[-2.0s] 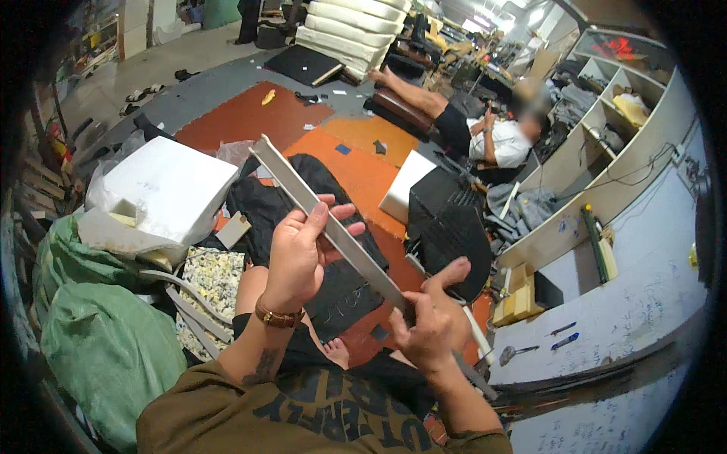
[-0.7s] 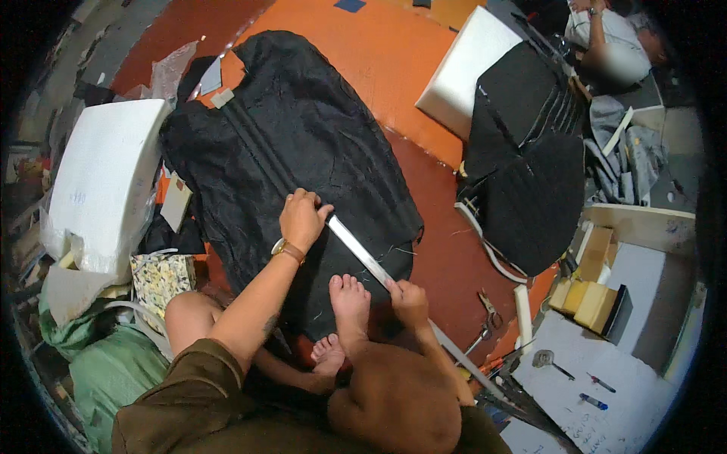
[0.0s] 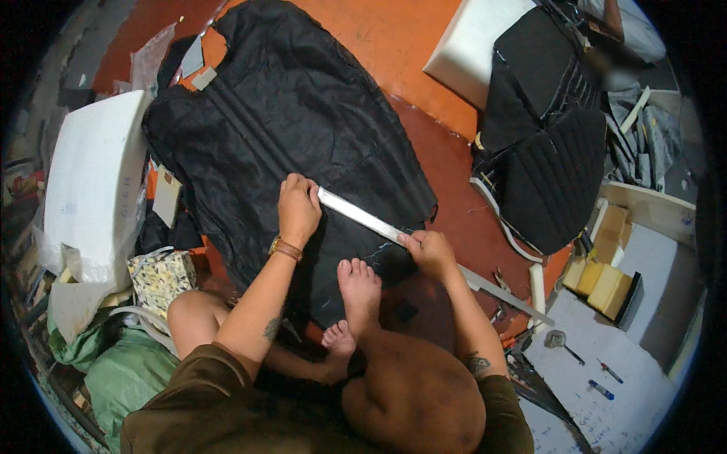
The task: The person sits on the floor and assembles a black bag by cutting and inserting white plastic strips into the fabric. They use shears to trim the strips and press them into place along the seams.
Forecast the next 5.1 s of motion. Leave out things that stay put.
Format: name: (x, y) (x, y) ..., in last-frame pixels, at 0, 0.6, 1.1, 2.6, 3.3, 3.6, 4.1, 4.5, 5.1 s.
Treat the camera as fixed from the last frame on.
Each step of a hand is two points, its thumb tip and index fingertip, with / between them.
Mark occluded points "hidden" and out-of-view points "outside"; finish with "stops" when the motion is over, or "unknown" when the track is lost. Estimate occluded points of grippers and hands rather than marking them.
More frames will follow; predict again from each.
white padding strip: (363, 218) (353, 220) (332, 191) (331, 203) (337, 209) (337, 209) (339, 207) (330, 181) (335, 196)
flat gray metal ruler: (468, 276) (376, 245) (370, 237) (392, 274) (390, 273) (389, 272) (369, 238) (380, 246) (379, 246)
left hand: (314, 186)/(313, 188) (317, 189)/(315, 190) (383, 208)/(390, 192) (367, 253)/(380, 245) (376, 267)/(384, 261) (379, 269)/(389, 264) (326, 295)/(330, 280) (368, 220)/(376, 190) (375, 202)/(397, 180)
right hand: (401, 235)/(411, 248) (376, 249)/(385, 264) (370, 238)/(377, 249) (405, 288)/(407, 283) (393, 282)/(401, 289) (394, 278)/(396, 286) (395, 265)/(393, 275) (395, 260)/(395, 273) (382, 250)/(389, 265)

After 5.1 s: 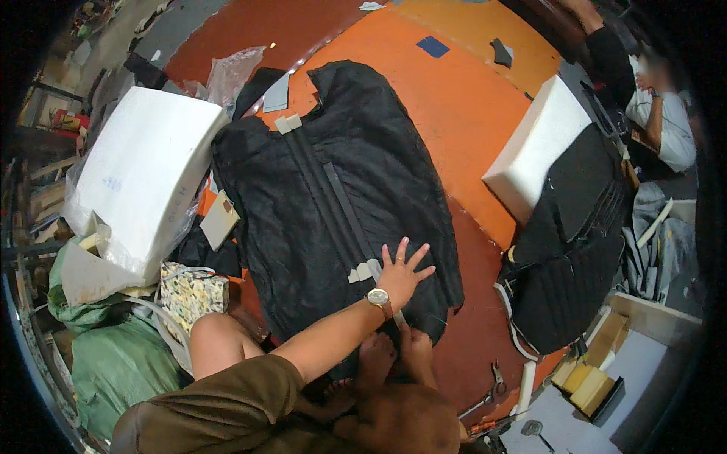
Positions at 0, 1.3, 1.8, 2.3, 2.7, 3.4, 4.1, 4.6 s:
black fabric panel: (338, 210) (351, 208) (349, 203) (349, 203) (349, 203) (349, 203) (353, 223) (357, 224)
flat gray metal ruler: (401, 321) (384, 286) (382, 285) hidden hidden (378, 289) (385, 301) (388, 304)
left hand: (409, 283)/(433, 269) (309, 116)/(298, 121) (321, 110)/(316, 102) (415, 288)/(421, 233) (414, 292)/(419, 235) (400, 201)/(398, 193) (309, 98)/(295, 112) (313, 98)/(299, 112)
right hand: (403, 326)/(404, 339) (386, 288)/(387, 302) (385, 287)/(387, 300) (390, 299)/(382, 309) (385, 299)/(384, 304) (381, 301)/(379, 309) (396, 321)/(395, 335) (396, 325)/(399, 335)

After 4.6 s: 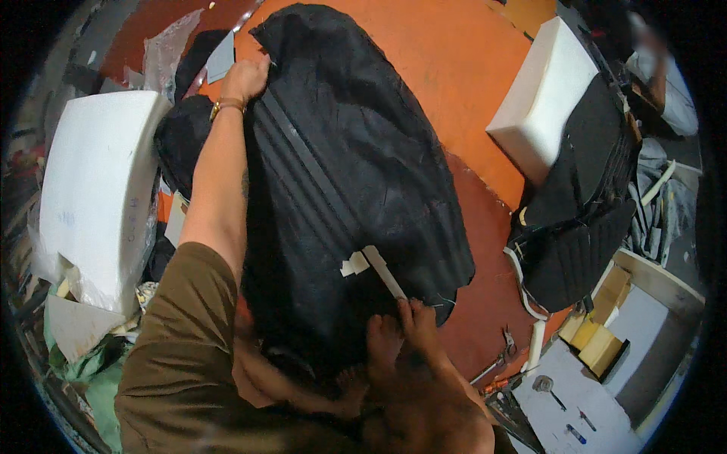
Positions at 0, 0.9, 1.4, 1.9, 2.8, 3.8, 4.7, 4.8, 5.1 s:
black fabric panel: (341, 193) (339, 190) (342, 187) (338, 193) (328, 179) stops
white padding strip: (370, 252) (373, 254) (372, 253) (369, 255) (430, 311) stops
flat gray metal ruler: (389, 279) (400, 291) (414, 310) (454, 346) hidden hidden (450, 308) (488, 306) (524, 306)
left hand: (269, 56)/(254, 75) (271, 58)/(258, 73) (274, 57)/(261, 70) (262, 58)/(249, 61) (366, 258)/(371, 232) (366, 253)/(372, 236) (348, 341)/(357, 307) (347, 340)/(364, 314) (350, 314)/(373, 297)
right hand: (400, 303)/(404, 311) (416, 330)/(424, 335) (374, 319)/(378, 320) (376, 322)/(380, 320) (389, 291)/(390, 295) (393, 287)/(391, 295) (453, 357)/(473, 352) (467, 361)/(484, 357) (491, 383)/(497, 375)

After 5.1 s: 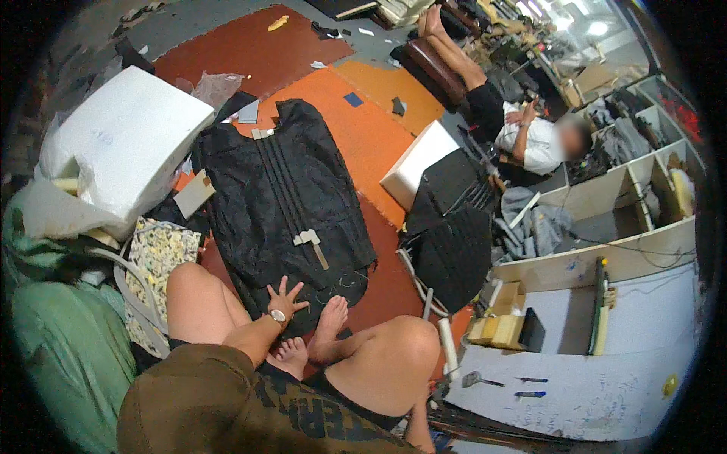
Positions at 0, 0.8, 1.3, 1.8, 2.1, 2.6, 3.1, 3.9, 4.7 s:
black fabric panel: (290, 210) (314, 256) (321, 252) stops
flat gray metal ruler: (428, 304) (428, 331) stops
shiny metal guide strip: (321, 257) (321, 257) (321, 257) (376, 299) stops
left hand: (288, 315)/(307, 301) (333, 381)/(357, 364) (256, 222)/(256, 223) (268, 194)/(261, 192) (262, 197)/(257, 196) (262, 199)/(258, 199) (265, 202)/(262, 200) (269, 196)/(261, 201) (273, 196)/(264, 196)
right hand: (419, 364)/(423, 365) (426, 298)/(419, 291) (363, 325)/(370, 315) (351, 303)/(358, 296) stops

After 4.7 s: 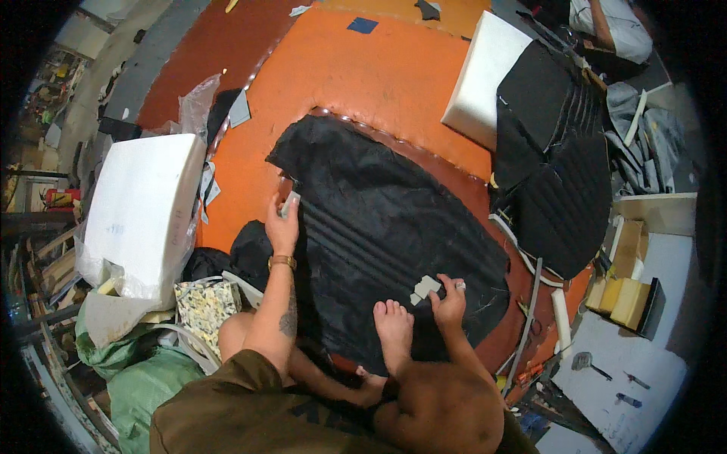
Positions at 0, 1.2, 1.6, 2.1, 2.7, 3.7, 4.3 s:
shiny metal guide strip: (460, 285) (442, 295) (443, 293) (440, 292) (273, 185) (103, 442) (654, 253)
left hand: (294, 199)/(287, 201) (285, 197)/(280, 204) (283, 197)/(277, 203) (275, 188)/(270, 193) (262, 173)/(274, 179) unknown
right hand: (431, 293)/(441, 275) (459, 295)/(467, 301) (466, 295)/(466, 305) (466, 295)/(472, 303) (470, 300)/(477, 309) (528, 391)/(550, 357) outside

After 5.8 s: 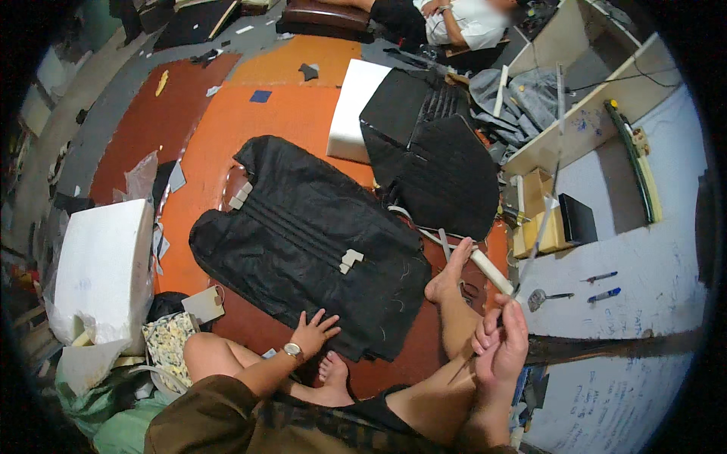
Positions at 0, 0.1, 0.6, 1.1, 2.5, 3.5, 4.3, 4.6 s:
black fabric panel: (312, 244) (313, 238) (283, 234) (283, 243) stops
shiny metal guide strip: (550, 199) (554, 197) (549, 213) (256, 259) (294, 320) (265, 318) (304, 316) (305, 317)
white padding strip: hidden hidden hidden hidden (419, 226) (300, 377) (330, 369) (327, 368)
left hand: (321, 337)/(337, 327) (308, 319)/(314, 310) (270, 311)/(268, 310) (247, 325)/(284, 290) (277, 312)/(271, 290) (276, 344)/(286, 319) (311, 342)/(311, 321) (313, 342)/(310, 321)
right hand: (515, 305)/(500, 298) (511, 303)/(496, 296) (496, 310)/(484, 301) (326, 352)/(331, 341) (423, 259)/(429, 250) (308, 374)/(303, 334) (322, 340)/(318, 324) (325, 338)/(322, 329)

